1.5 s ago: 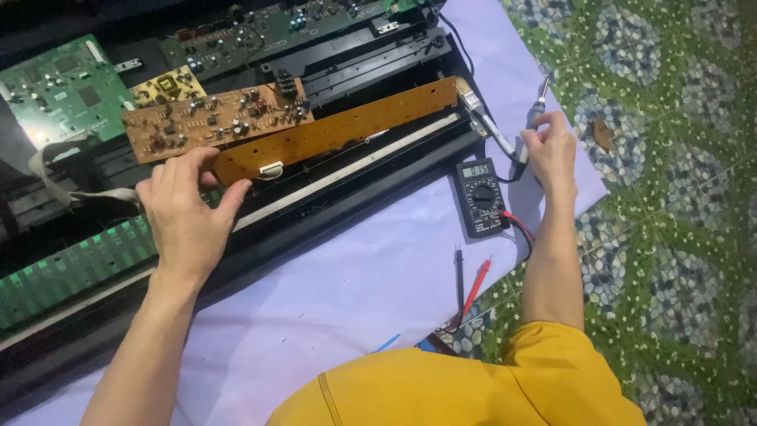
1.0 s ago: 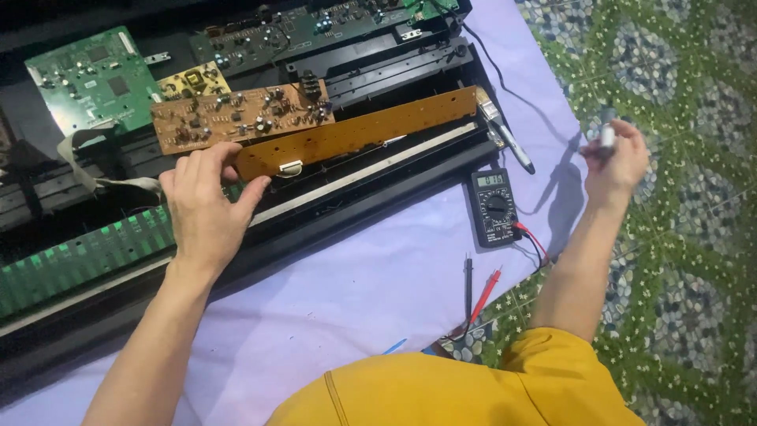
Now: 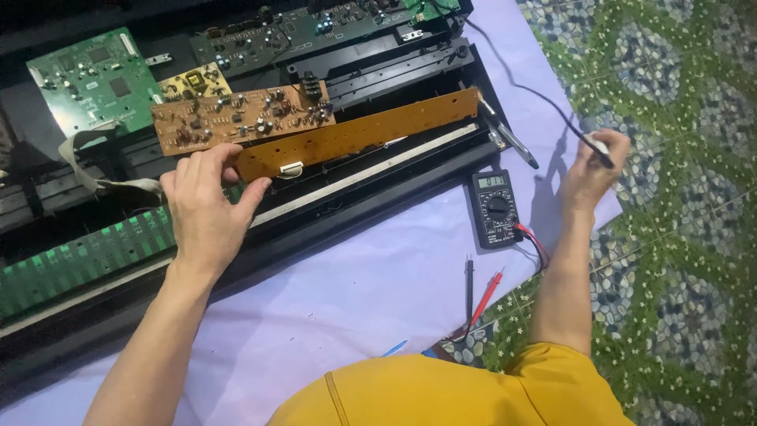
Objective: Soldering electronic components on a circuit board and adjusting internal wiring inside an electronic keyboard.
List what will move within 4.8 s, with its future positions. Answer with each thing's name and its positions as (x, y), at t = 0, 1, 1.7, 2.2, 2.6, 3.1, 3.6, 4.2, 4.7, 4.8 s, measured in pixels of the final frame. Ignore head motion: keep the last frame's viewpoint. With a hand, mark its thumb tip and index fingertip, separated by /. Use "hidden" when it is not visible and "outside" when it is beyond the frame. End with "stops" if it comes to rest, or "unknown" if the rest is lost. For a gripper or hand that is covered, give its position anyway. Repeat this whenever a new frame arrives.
soldering iron with grey and white handle: (598, 149) (447, 145) (388, 138) (383, 140) (393, 136) stops
right hand: (589, 142)/(593, 138) (467, 135)/(451, 132) (392, 132)/(386, 126) (367, 145)/(372, 132) (379, 138)/(380, 130) stops

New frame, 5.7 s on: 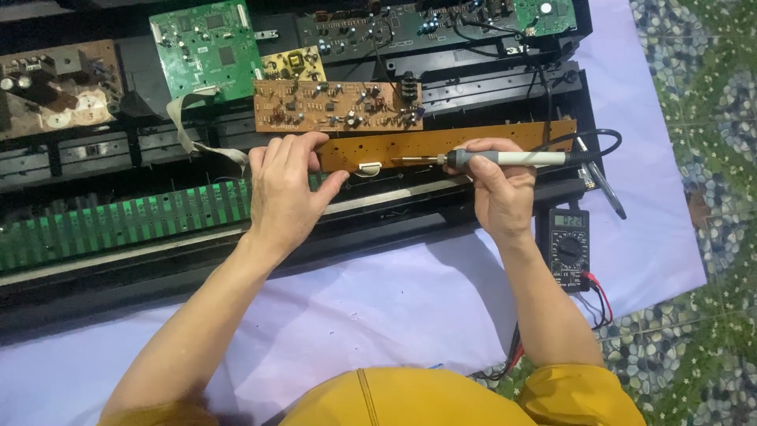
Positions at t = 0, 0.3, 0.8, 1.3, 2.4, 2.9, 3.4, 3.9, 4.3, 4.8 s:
soldering iron with grey and white handle: (488, 157) (488, 158) (491, 157) (496, 157) (501, 157) (501, 157) (515, 156) (513, 156) (523, 155) (521, 153)
right hand: (473, 157)/(472, 148) (474, 156)/(472, 148) (476, 154)/(475, 148) (481, 154)/(479, 149) (489, 153)/(488, 150) (486, 152)/(486, 149) (504, 147)/(501, 147) (501, 145)/(499, 146) (513, 144)/(510, 145) (510, 143)/(509, 144)

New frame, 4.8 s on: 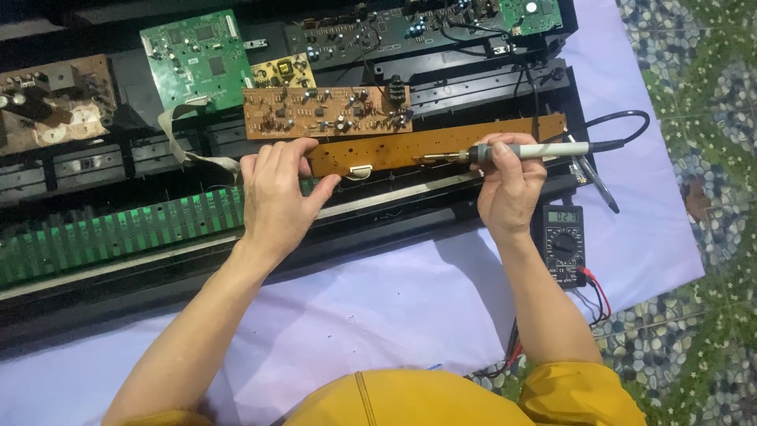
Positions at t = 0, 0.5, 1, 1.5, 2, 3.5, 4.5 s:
soldering iron with grey and white handle: (509, 151) (521, 151) stops
right hand: (498, 142)/(497, 143) (515, 139)/(509, 143) (506, 138)/(505, 141) (510, 137)/(508, 140) (515, 137)/(512, 142) (520, 138)/(512, 142) (514, 137)/(507, 141)

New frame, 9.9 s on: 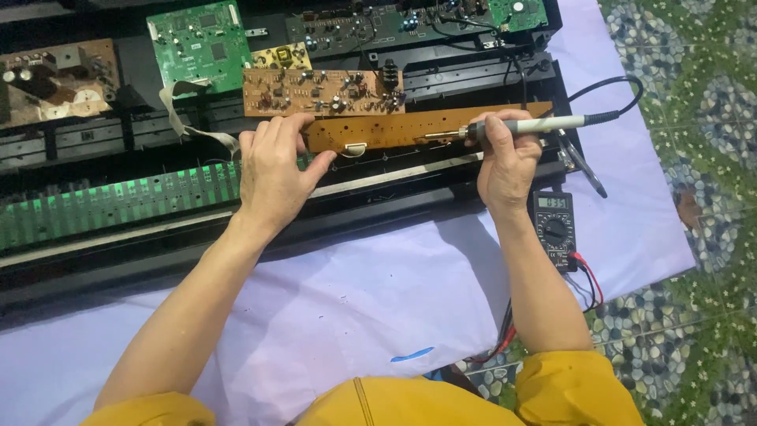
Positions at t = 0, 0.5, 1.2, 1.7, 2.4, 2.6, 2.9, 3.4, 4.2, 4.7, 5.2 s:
right hand: (490, 114)/(492, 119) (496, 115)/(495, 121) (501, 115)/(499, 121) (503, 115)/(501, 121) (497, 115)/(496, 121) (495, 115)/(496, 122) (492, 116)/(492, 122) (493, 114)/(493, 120) (482, 120)/(482, 123) (478, 119)/(481, 120) (475, 124)/(476, 123)

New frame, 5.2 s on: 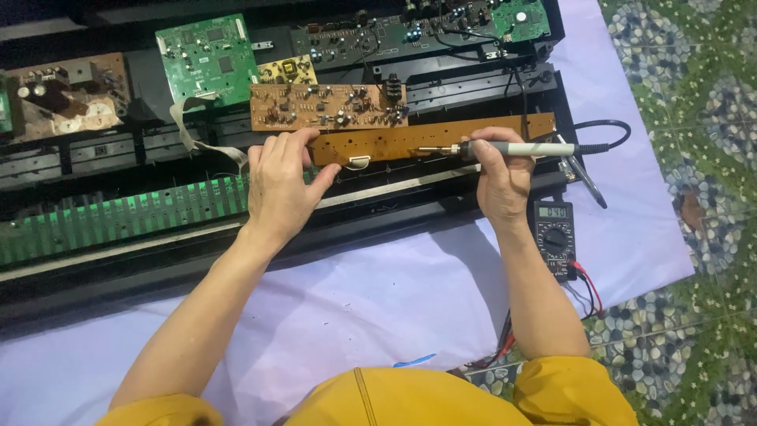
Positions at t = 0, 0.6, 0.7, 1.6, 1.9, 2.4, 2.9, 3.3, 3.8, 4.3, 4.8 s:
right hand: (477, 139)/(478, 137) (475, 140)/(473, 136) (467, 142)/(468, 138) (462, 142)/(464, 138) (464, 141)/(466, 137) (479, 137)/(479, 134) (474, 138)/(475, 134) (471, 139)/(473, 135) (486, 134)/(485, 134) stops

